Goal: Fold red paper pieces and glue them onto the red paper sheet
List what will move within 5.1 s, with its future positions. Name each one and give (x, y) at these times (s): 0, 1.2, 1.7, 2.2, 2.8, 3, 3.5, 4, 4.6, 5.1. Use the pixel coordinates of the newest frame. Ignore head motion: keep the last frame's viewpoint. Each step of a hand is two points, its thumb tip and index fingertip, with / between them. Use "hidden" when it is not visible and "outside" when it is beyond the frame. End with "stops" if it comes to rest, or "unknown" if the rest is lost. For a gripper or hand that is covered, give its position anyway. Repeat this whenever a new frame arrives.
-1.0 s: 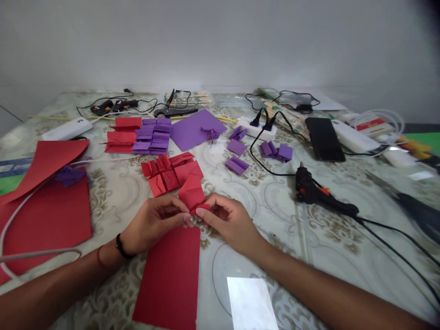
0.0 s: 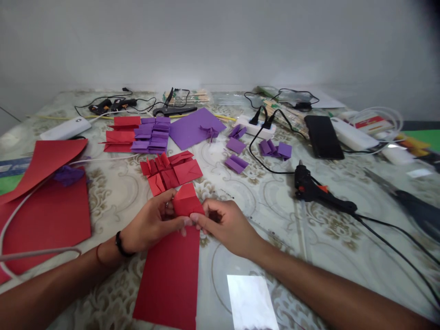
small folded red paper piece: (187, 201) (189, 215) (189, 218) (191, 220) (191, 223) (191, 226) (192, 226) (189, 224) (189, 210) (190, 208)
left hand: (194, 220)/(190, 210) (187, 204)/(185, 206) (187, 202)/(183, 207) (189, 210)/(187, 204) (189, 212)/(190, 221) (190, 213)/(187, 224) (187, 211)/(183, 223) (186, 207)/(184, 220) (191, 210)/(186, 203) (188, 208)/(186, 204)
right hand: (189, 214)/(203, 226) (200, 216)/(191, 215) (198, 213)/(189, 209) (195, 208)/(194, 209) (195, 210)/(194, 204) (193, 211)/(190, 208) (195, 210)/(195, 217) (196, 206)/(198, 217) (195, 206)/(197, 209) (195, 209)/(195, 203)

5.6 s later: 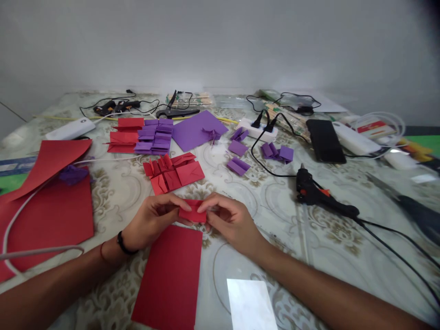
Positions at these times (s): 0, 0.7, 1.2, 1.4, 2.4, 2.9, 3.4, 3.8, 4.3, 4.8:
left hand: (189, 210)/(191, 209) (189, 215)/(191, 213) (188, 207)/(181, 208) (185, 210)/(181, 213) (179, 223)/(192, 222) (172, 225)/(192, 216) (171, 226)/(193, 219) (166, 225)/(191, 220) (167, 224)/(192, 219) (171, 222)/(190, 220)
right hand: (202, 212)/(199, 213) (202, 216)/(198, 215) (197, 210)/(202, 210) (201, 213)/(201, 216) (206, 222)/(201, 223) (208, 227)/(197, 223) (213, 231)/(199, 224) (213, 231)/(199, 222) (210, 229)/(197, 219) (208, 227)/(197, 221)

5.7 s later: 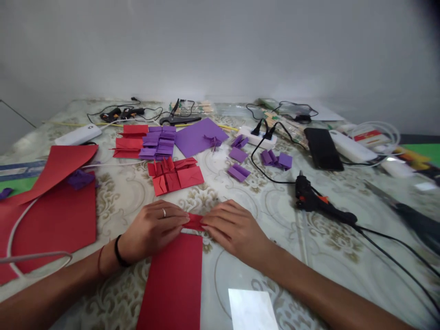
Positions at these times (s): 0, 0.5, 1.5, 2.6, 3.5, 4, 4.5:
small folded red paper piece: (195, 222) (196, 207) (197, 216) (196, 217) (192, 215) (192, 215) (195, 212)
left hand: (184, 222)/(192, 223) (193, 207)/(188, 217) (197, 220)/(187, 232) (195, 221)/(190, 230) (196, 217)/(192, 223) (196, 218)/(190, 225) (193, 213)/(184, 228)
right hand: (205, 224)/(202, 226) (204, 203)/(214, 223) (201, 220)/(217, 233) (199, 222)/(215, 232) (199, 224)/(210, 234) (198, 221)/(211, 231) (199, 216)/(212, 227)

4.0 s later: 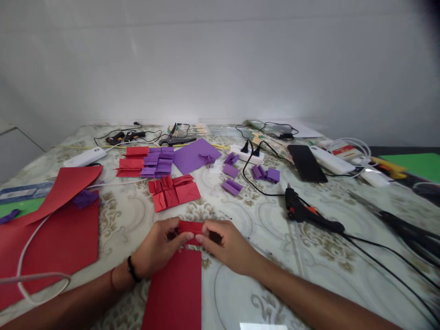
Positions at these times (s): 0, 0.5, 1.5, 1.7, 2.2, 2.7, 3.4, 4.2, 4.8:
left hand: (194, 232)/(189, 240) (190, 228)/(183, 244) (193, 233)/(189, 243) (193, 234)/(193, 239) (192, 229)/(194, 236) (185, 225)/(191, 225) (189, 227)/(183, 231) (187, 229)/(193, 230) (190, 231)/(194, 230)
right hand: (196, 236)/(209, 245) (197, 231)/(209, 241) (194, 234)/(207, 242) (195, 234)/(207, 242) (198, 228)/(202, 233) (199, 232)/(200, 229) (199, 227)/(202, 225) (202, 230)/(200, 228) (196, 230)/(199, 226)

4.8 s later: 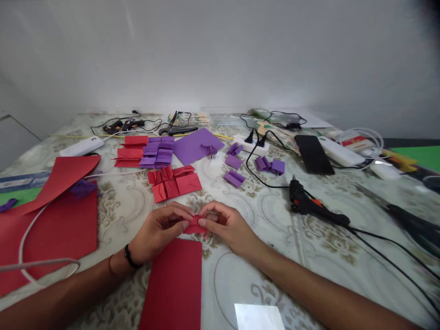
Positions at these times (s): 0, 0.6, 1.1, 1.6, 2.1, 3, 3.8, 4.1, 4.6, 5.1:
right hand: (196, 221)/(199, 217) (195, 225)/(195, 223) (196, 222)/(199, 221) (198, 218)/(201, 222) (200, 217)/(204, 225) (200, 218)/(202, 222) (200, 220)/(200, 223) (198, 222)/(199, 225) (199, 221)/(203, 228) (197, 224)/(201, 235)

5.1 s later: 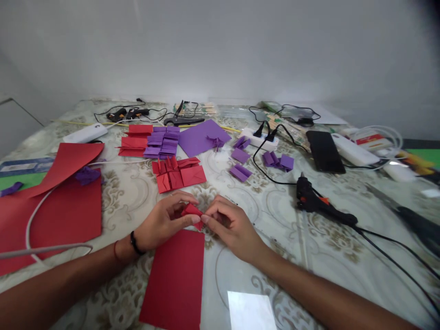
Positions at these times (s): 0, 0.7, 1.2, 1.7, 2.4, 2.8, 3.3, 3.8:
small folded red paper piece: (194, 215) (197, 227) (198, 226) (200, 232) (201, 234) (201, 233) (197, 216) (198, 226)
left hand: (199, 216)/(200, 209) (195, 216)/(202, 214) (196, 218)/(202, 215) (196, 221)/(201, 221) (198, 224)/(200, 224) (199, 223)/(198, 222) (191, 207)/(187, 210) (196, 217)/(197, 223)
right hand: (202, 216)/(205, 227) (200, 225)/(210, 235) (198, 221)/(210, 234) (201, 220)/(215, 236) (201, 219)/(215, 236) (203, 221)/(205, 230) (204, 212)/(210, 226) (203, 221)/(201, 226)

